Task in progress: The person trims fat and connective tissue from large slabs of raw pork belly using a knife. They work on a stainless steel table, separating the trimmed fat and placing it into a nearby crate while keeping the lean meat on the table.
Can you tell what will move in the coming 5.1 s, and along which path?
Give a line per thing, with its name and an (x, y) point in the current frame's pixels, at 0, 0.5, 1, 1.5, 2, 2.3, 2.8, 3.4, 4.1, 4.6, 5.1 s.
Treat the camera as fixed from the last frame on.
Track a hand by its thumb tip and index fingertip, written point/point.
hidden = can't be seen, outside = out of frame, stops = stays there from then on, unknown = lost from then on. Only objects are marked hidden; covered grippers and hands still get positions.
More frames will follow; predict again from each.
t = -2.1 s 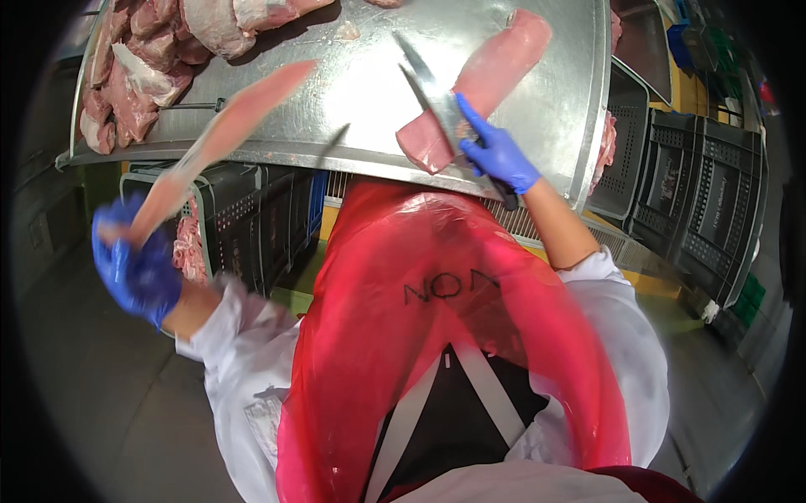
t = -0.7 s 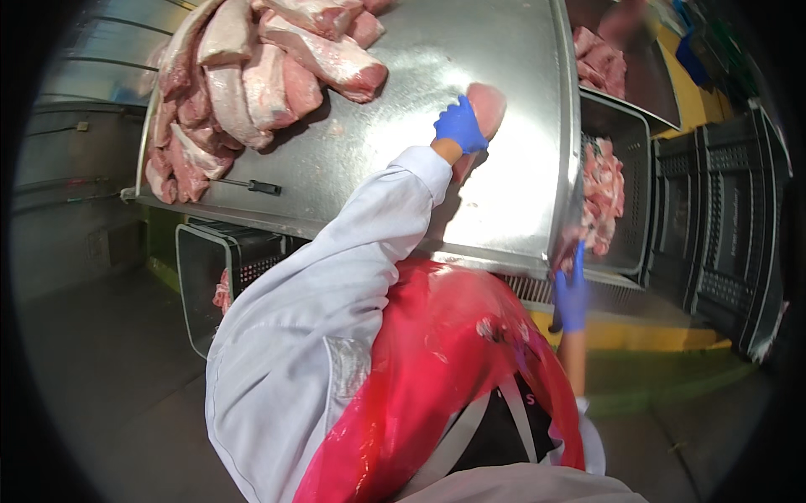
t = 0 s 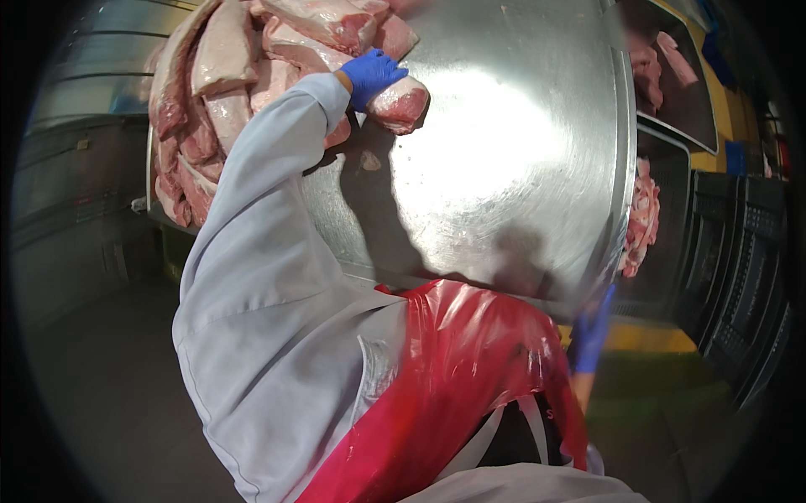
large black-handled knife: (600, 289) (593, 309) (595, 338) (543, 347) (581, 249) (583, 138) (535, 77) (548, 93) (520, 158) (450, 264) (542, 336)
long fat-capped pork slab: (346, 69) (360, 78) (356, 80) (411, 85) (525, 149) (530, 143) (504, 142) (506, 140) (480, 171) (461, 192) (469, 165)
left hand: (367, 101)/(406, 73) (437, 141)/(445, 125) (359, 99)/(400, 71) (441, 109)/(448, 66) (532, 133)/(501, 80) (533, 109)/(509, 58) (513, 108)/(494, 57) (519, 105)/(500, 57) (485, 167)/(488, 122) (491, 154)/(483, 107) (485, 132)/(472, 114)
right hand: (586, 309)/(612, 287) (570, 343)/(600, 321) (573, 365)/(604, 348) (527, 366)/(560, 347) (569, 255)/(598, 231) (579, 134)/(601, 118) (542, 65)/(547, 47) (544, 110)/(557, 84) (509, 168)/(531, 138) (443, 275)/(468, 244) (529, 354)/(557, 324)

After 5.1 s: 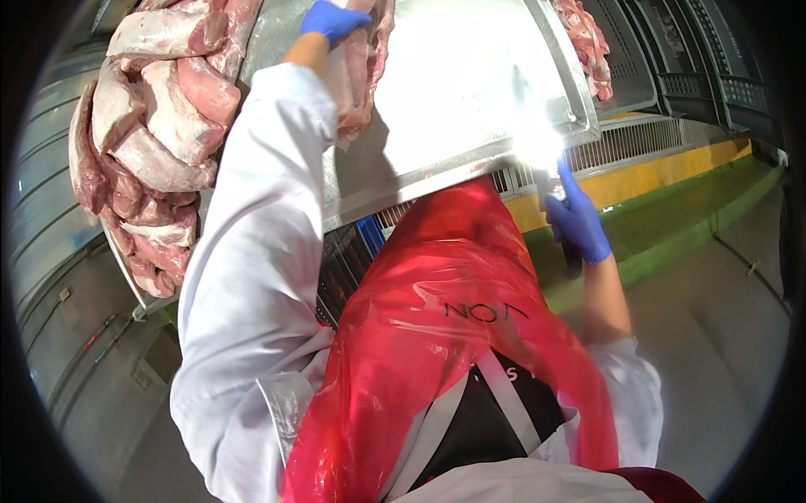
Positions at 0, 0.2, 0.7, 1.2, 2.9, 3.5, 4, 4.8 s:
large black-handled knife: (549, 176) (556, 156) (564, 62) (431, 31) (373, 205) (493, 50) outside outside
long fat-capped pork slab: (360, 50) (337, 59) (361, 65) (335, 90) (307, 117) (318, 70) (384, 62) (382, 81)
long ragged pork strip: hidden hidden hidden (308, 70) (227, 389) hidden hidden hidden
left hand: (362, 20)/(344, 17) (327, 37)/(338, 38) outside (270, 19)/(275, 26) (174, 464)/(167, 457) (328, 44)/(277, 47) (425, 66)/(378, 24) (415, 97)/(382, 57)
right hand: (549, 204)/(557, 154) (559, 194)/(567, 148) (572, 89)/(568, 47) (433, 41)/(421, 9) (395, 199)/(348, 192) (501, 70)/(486, 24) outside (456, 3)/outside

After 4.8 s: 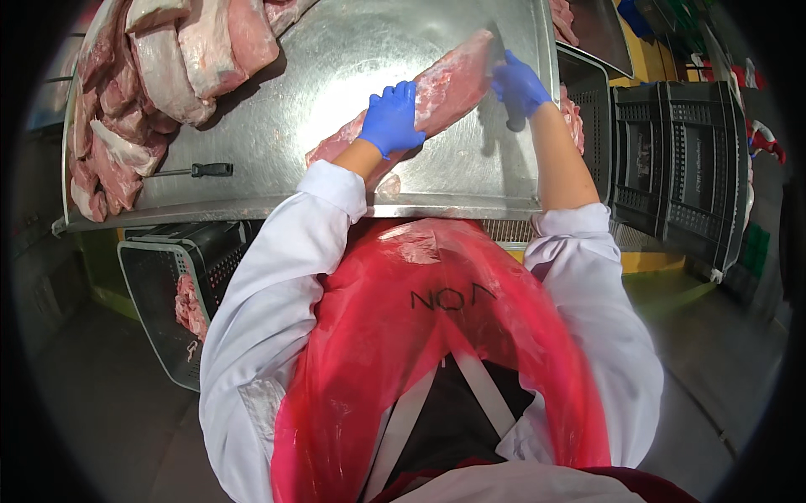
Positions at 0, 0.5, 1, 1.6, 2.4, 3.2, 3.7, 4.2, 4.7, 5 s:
large black-handled knife: (500, 63) (549, 110) (519, 60) (486, 60) (469, 78) (464, 70) (437, 92) (435, 138) (387, 125) (370, 146)
long fat-capped pork slab: (405, 111) (445, 108) (418, 107) (403, 114) (394, 115) (370, 124) (373, 122) (383, 117) (386, 106) (390, 102)
flat tapered pork strip: hidden hidden hidden hidden (458, 35) (407, 55) (422, 58) (408, 62) (386, 67) (341, 91)
left hand: (419, 134)/(409, 89) (499, 57)/(474, 42) (474, 39)/(459, 39) (486, 34)/(476, 29) (480, 6)/(468, 11) (403, 57)/(403, 39) (440, 29)/(437, 24) (437, 9)/(438, 2) outside outside
right hand: (492, 76)/(501, 53) (543, 118)/(560, 94) (511, 68)/(529, 52) (488, 66)/(485, 40) (478, 99)/(473, 68) (466, 80)/(471, 50) (442, 104)/(430, 69) (441, 146)/(426, 108) (400, 142)/(387, 106) (386, 165)/(369, 125)

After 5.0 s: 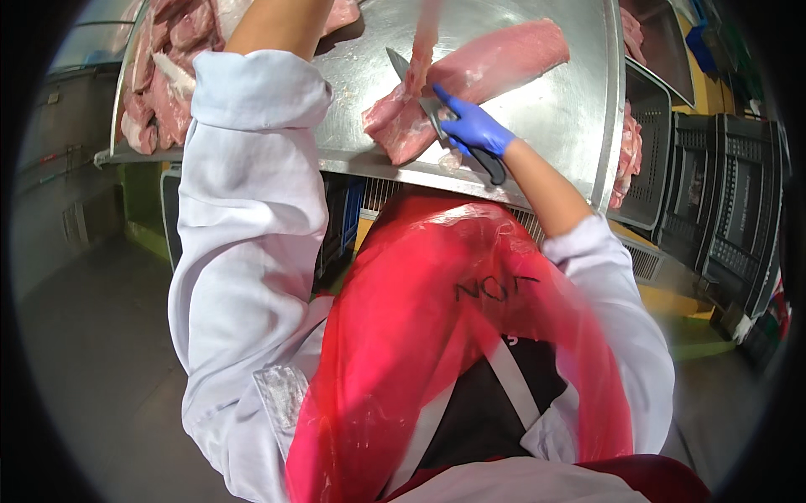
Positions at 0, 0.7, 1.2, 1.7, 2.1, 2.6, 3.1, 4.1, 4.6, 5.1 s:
large black-handled knife: (440, 116) (453, 124) (486, 126) (591, 187) (600, 197) (599, 185) (551, 88) (518, 73) (492, 185) (501, 54)
long fat-capped pork slab: (463, 83) (468, 82) (468, 82) (468, 82) (462, 78) (465, 81) (496, 92) (465, 71) (469, 57) (444, 54)
black-handled honing steel: (260, 113) (260, 113) (270, 114) (431, 8) hidden hidden hidden hidden hidden hidden
flat tapered pork strip: (424, 44) (166, 212) hidden hidden hidden hidden hidden hidden hidden hidden
left hand: outside (137, 310)/(132, 313) (295, 100)/(278, 105) (475, 22)/(452, 14) (471, 98)/(461, 48) (496, 67)/(468, 31) (528, 55)/(523, 21) (484, 19)/outside (483, 10)/outside (452, 53)/(450, 19)
right hand: (452, 136)/(442, 97) (470, 152)/(459, 117) (501, 157)/(501, 106) (584, 214)/(605, 183) (592, 215)/(610, 190) (591, 199)/(610, 174) (549, 82)/(566, 67) (519, 78)/(532, 61) (494, 221)/(506, 179) (494, 63)/(513, 50)

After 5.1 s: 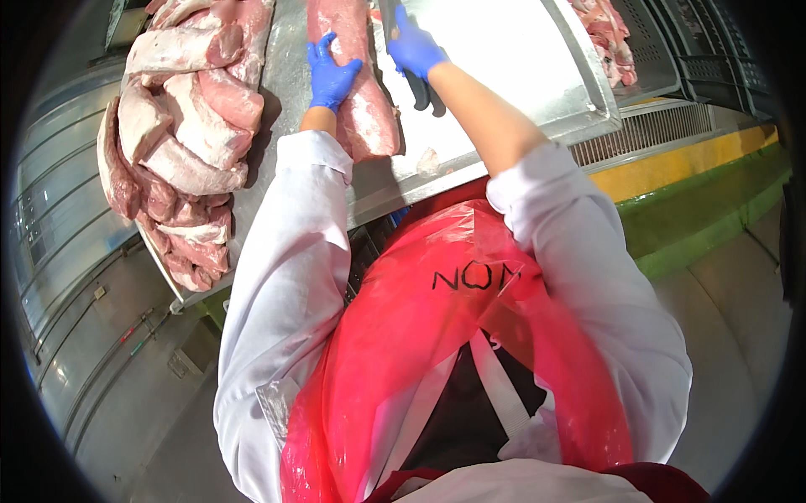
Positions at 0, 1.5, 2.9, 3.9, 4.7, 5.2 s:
large black-handled knife: (395, 28) (589, 100) (588, 72) (604, 58) (534, 51) (498, 56)
long fat-capped pork slab: (353, 69) outside (399, 47) (425, 57) (414, 55) (404, 74)
left hand: (361, 61)/(333, 34) outside (416, 29)/outside (508, 30)/(498, 18) (476, 3)/(458, 8) outside
right hand: (395, 43)/(404, 14) (602, 124)/(596, 78) (595, 94)/(593, 47) (609, 91)/(613, 49) (541, 58)/(520, 18) (493, 49)/(480, 28)

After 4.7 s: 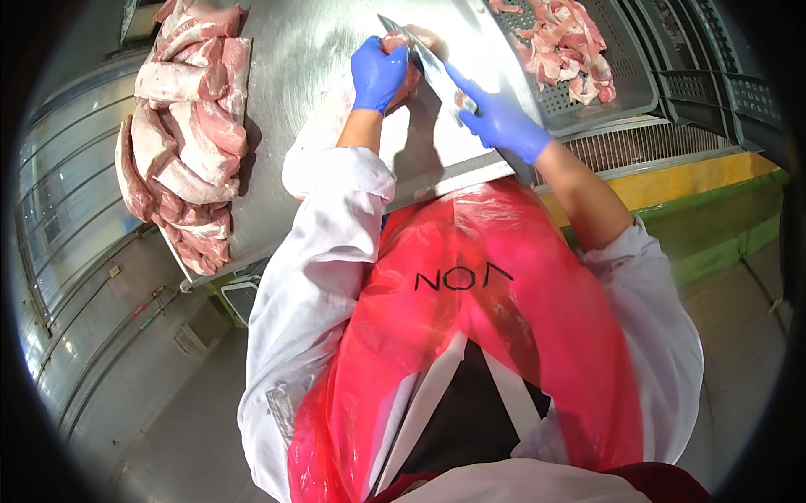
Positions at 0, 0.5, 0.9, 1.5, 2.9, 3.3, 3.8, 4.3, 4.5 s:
large black-handled knife: (450, 91) (432, 89) (419, 82) (377, 100) (318, 181) (273, 170) (331, 68) (375, 116) (365, 118)
long fat-capped pork slab: (346, 101) (343, 115) (347, 120) (347, 122) (292, 177) (288, 148) (283, 106) stops
long strip of pork fat: (395, 45) (390, 51) (386, 56) (358, 64) (252, 206) (170, 272) (171, 171) (327, 169) (332, 174)
left hand: (401, 44)/(390, 48) (393, 30)/(393, 30) (417, 19)/(409, 15) (403, 5)/(389, 10) (316, 307)/(314, 293) (183, 303)/(173, 291) (133, 336)/(126, 332) (362, 148)/(348, 138) (365, 147)/(358, 144)
right hand: (454, 97)/(440, 56) (423, 84)/(418, 61) (421, 92)/(420, 95) (381, 123)/(380, 86) (323, 198)/(320, 171) (306, 190)/(299, 165) (345, 75)/(324, 57) (390, 112)/(356, 91) (398, 120)/(358, 107)

